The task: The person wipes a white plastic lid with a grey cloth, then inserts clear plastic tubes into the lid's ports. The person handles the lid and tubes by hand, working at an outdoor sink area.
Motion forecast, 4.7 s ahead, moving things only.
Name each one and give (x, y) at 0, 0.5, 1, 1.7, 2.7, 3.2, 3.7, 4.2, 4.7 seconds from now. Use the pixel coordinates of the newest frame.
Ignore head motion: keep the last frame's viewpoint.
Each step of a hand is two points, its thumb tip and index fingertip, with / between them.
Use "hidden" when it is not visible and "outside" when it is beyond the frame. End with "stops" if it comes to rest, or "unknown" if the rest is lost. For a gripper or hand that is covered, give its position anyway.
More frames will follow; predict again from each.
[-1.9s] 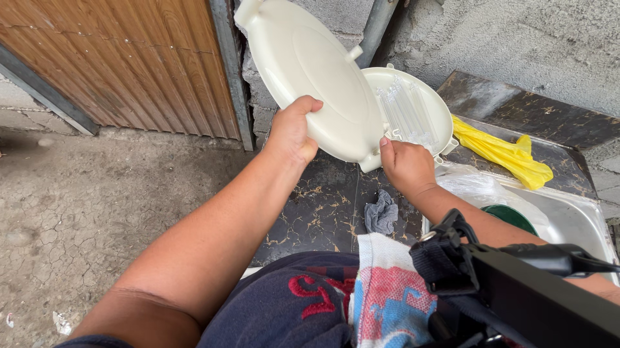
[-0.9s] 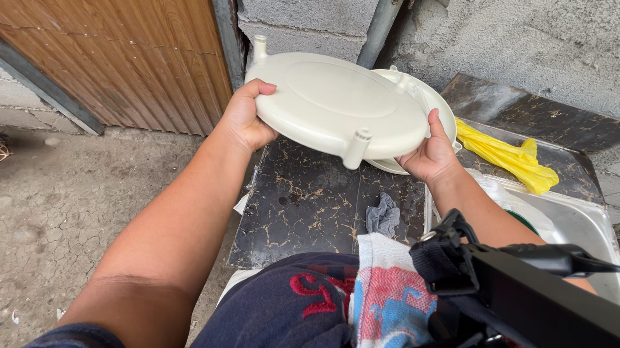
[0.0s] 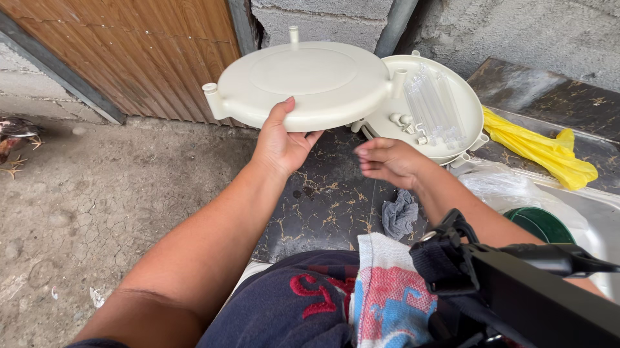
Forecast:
round white plastic lid with three ports: (304, 83) (306, 96) (318, 103) (311, 105) (309, 95) (313, 93) (320, 90) (306, 82) (348, 68)
small white plastic cap: (421, 140) hidden hidden (398, 111) (399, 128) (403, 145) hidden hidden hidden
left hand: (292, 102)/(299, 98) (291, 114)/(299, 111) (297, 118)/(305, 118) (295, 121)/(301, 119) (299, 116)/(302, 115) (293, 103)/(299, 100) (309, 111)/(310, 102) (316, 121)/(314, 112) (295, 151)/(296, 138)
right hand: (360, 149)/(357, 152) (417, 148)/(406, 139) (413, 121)/(412, 114) (399, 113)/(396, 104) (406, 134)/(403, 123) (401, 145)/(419, 147) (407, 142)/(410, 159) (400, 123)/(406, 147) (437, 139)/(426, 138)

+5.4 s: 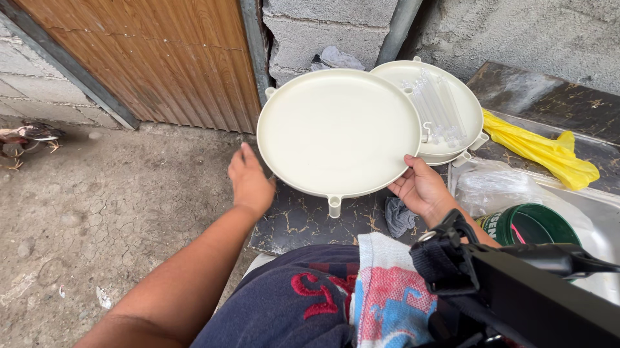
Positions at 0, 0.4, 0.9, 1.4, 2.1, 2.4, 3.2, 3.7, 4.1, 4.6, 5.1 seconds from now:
round white plastic lid with three ports: (338, 132) (369, 93) (340, 97) (339, 110) (392, 116) (403, 126) (391, 110) (342, 97) (324, 150) (320, 188) (329, 193)
grey cloth: (399, 217) (399, 217) (399, 217) (439, 190) (453, 107) (338, 91) (453, 86) (337, 175) (472, 174) (457, 226) (459, 229)
left hand: (272, 176)/(243, 139) (270, 164)/(275, 173) (269, 119)/(286, 121) (264, 126)/(275, 129) (317, 120)/(331, 121) (319, 114)/(336, 122) (311, 107)/(328, 114) (266, 100)/(283, 105) (250, 128)/(263, 138) (256, 166)/(264, 177) (264, 176)/(271, 187)
right hand: (408, 156)/(397, 153) (432, 147)/(418, 139) (436, 147)/(419, 147) (433, 195)/(446, 187) (453, 119)/(467, 92) (365, 119)/(344, 78) (455, 102)/(453, 76) (355, 190)/(335, 179) (473, 180)/(476, 165) (458, 235)/(461, 224) (461, 236)/(466, 226)

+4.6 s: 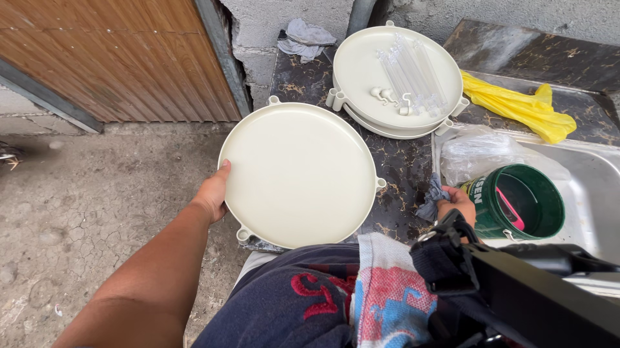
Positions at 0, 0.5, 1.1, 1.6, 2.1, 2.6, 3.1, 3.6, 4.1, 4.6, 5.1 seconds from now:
round white plastic lid with three ports: (297, 175) (308, 178) (312, 178) (307, 181) (312, 180) (321, 181) (325, 186) (327, 184) (328, 184) (319, 185) (316, 181)
grey cloth: (432, 198) (433, 202) (408, 185) stops
clear plastic tube: hidden hidden hidden hidden hidden hidden hidden hidden (435, 85) (441, 73) (339, 88)
left hand: (227, 161)/(239, 170) (238, 169)/(248, 180) (243, 169)/(231, 165) (301, 161)/(293, 173) (266, 172)/(249, 150) (252, 189)/(245, 186) (254, 190)/(244, 184) (255, 185)/(248, 179) (251, 185)/(244, 179) (253, 181)/(242, 172) (249, 187)/(231, 173)
right hand: (440, 203)/(443, 192) (443, 203)/(447, 194) (427, 175)/(433, 172) (400, 151)/(393, 150) (368, 186)/(386, 159) (392, 186)/(400, 176) (431, 138)/(434, 131) (433, 129)/(435, 126) (429, 128)/(430, 127) (469, 80)/(474, 76) (390, 66)/(392, 63)

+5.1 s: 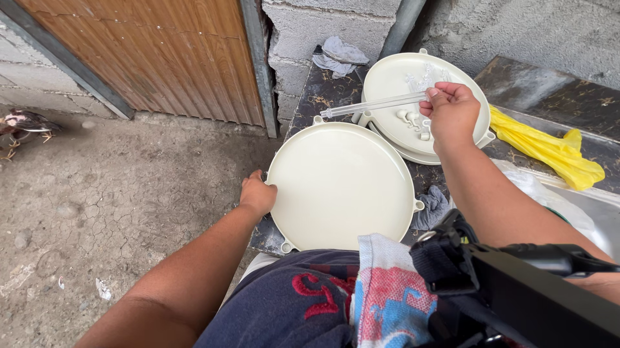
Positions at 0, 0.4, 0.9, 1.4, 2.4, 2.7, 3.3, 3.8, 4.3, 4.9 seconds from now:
round white plastic lid with three ports: (340, 191) (334, 186) (328, 178) (325, 177) (323, 176) (322, 176) (334, 192) (332, 195) (330, 195) (332, 190)
clear plastic tube: (376, 103) (359, 93) (325, 71) (316, 66) (316, 81) (313, 82) hidden hidden (319, 92) (318, 98)
left hand: (272, 188)/(256, 171) (266, 191)/(261, 173) (265, 188)/(261, 167) (264, 188)/(261, 166) (262, 188)/(257, 168) (260, 190)/(256, 169) (353, 42)/(336, 14) (347, 27)/(335, 51) (354, 15)/(340, 49) (350, 19)/(339, 22)
right hand: (433, 90)/(435, 86) (399, 66)/(403, 62) (336, 37)/(338, 22) (324, 32)/(315, 17) (314, 33)/(304, 31) (310, 31)/(303, 30) (353, 112)/(380, 84) (403, 214)/(418, 198) (404, 214)/(411, 198) (406, 210)/(413, 195)

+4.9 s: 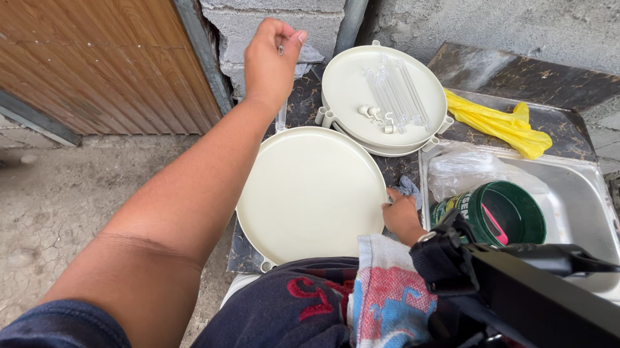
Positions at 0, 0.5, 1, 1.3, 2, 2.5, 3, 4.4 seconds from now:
round white plastic lid with three ports: (311, 198) (312, 201) (314, 200) (313, 201) (311, 199) (314, 197) (323, 202) (324, 204)
clear plastic tube: (282, 111) (281, 107) (280, 103) (280, 100) (279, 94) (281, 105) (264, 120) (265, 135)
left hand: (299, 33)/(289, 37) (301, 27)/(295, 38) (297, 46)/(268, 33) (308, 48)/(287, 46) (292, 31)/(283, 56) (307, 46)/(300, 43) (273, 65)/(278, 55) (270, 84)/(281, 85)
right hand: (385, 205)/(389, 190) (385, 206)/(390, 191) (383, 206)/(387, 190) (383, 206)/(388, 191) (384, 205)/(389, 189) (384, 204)/(392, 184) (390, 183)/(396, 165) (430, 139)/(424, 126)

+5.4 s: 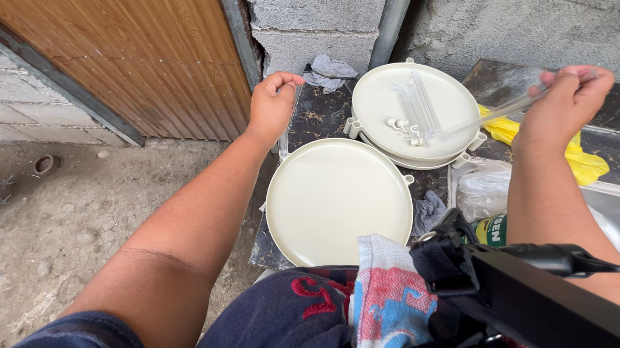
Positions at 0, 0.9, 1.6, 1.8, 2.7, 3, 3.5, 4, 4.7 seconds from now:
clear plastic tube: (509, 108) (440, 151) (428, 162) (436, 152) (426, 160) (430, 156) (414, 172) (415, 161) (416, 169)
right hand: (561, 80)/(567, 74) (477, 91)/(462, 102) (457, 115)/(442, 120) (454, 106)/(441, 103) (469, 93)/(449, 112) (456, 90)/(450, 111) (452, 100)/(445, 118) (437, 102)/(435, 126) (444, 113)/(453, 119)

